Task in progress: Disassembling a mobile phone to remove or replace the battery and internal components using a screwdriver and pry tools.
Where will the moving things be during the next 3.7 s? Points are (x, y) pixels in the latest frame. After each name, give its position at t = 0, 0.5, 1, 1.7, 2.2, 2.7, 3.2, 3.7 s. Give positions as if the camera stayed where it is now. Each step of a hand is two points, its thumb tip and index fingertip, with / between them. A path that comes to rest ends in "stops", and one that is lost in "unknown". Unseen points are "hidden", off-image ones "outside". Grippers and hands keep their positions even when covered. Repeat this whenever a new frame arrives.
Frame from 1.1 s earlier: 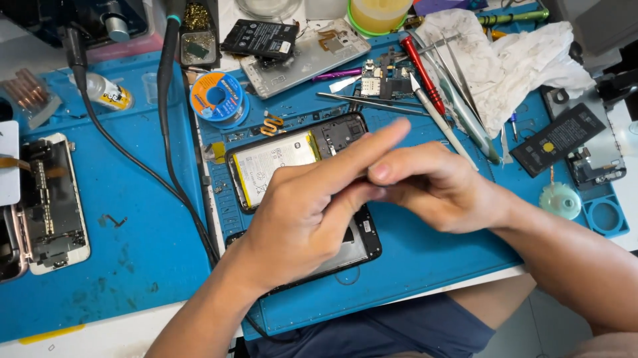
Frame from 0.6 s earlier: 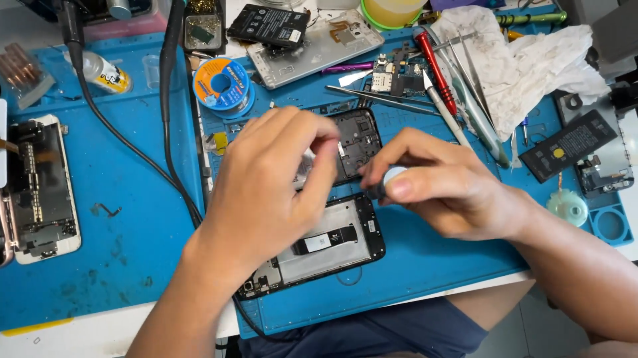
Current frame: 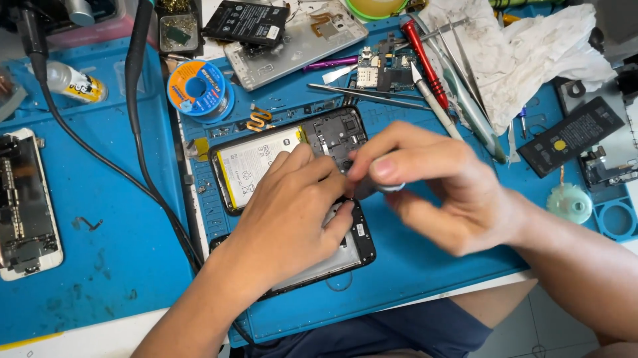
gray precision screwdriver: (373, 186) (370, 193) (461, 93) (378, 177) (374, 189) (367, 225) (370, 212) hidden
left hand: (351, 204)/(342, 196) (352, 203)/(337, 197) (320, 153)/(305, 157) (345, 206)/(347, 190) (344, 209)/(346, 207) (341, 212)/(352, 205) (337, 206)/(362, 131) (385, 227)/(396, 196)
right hand: (392, 186)/(380, 174) (371, 202)/(381, 185) (434, 123)/(505, 77) (371, 200)/(392, 150) (369, 214)/(389, 168) (351, 239)/(365, 230) (361, 257)/(388, 207) (377, 234)/(390, 246)

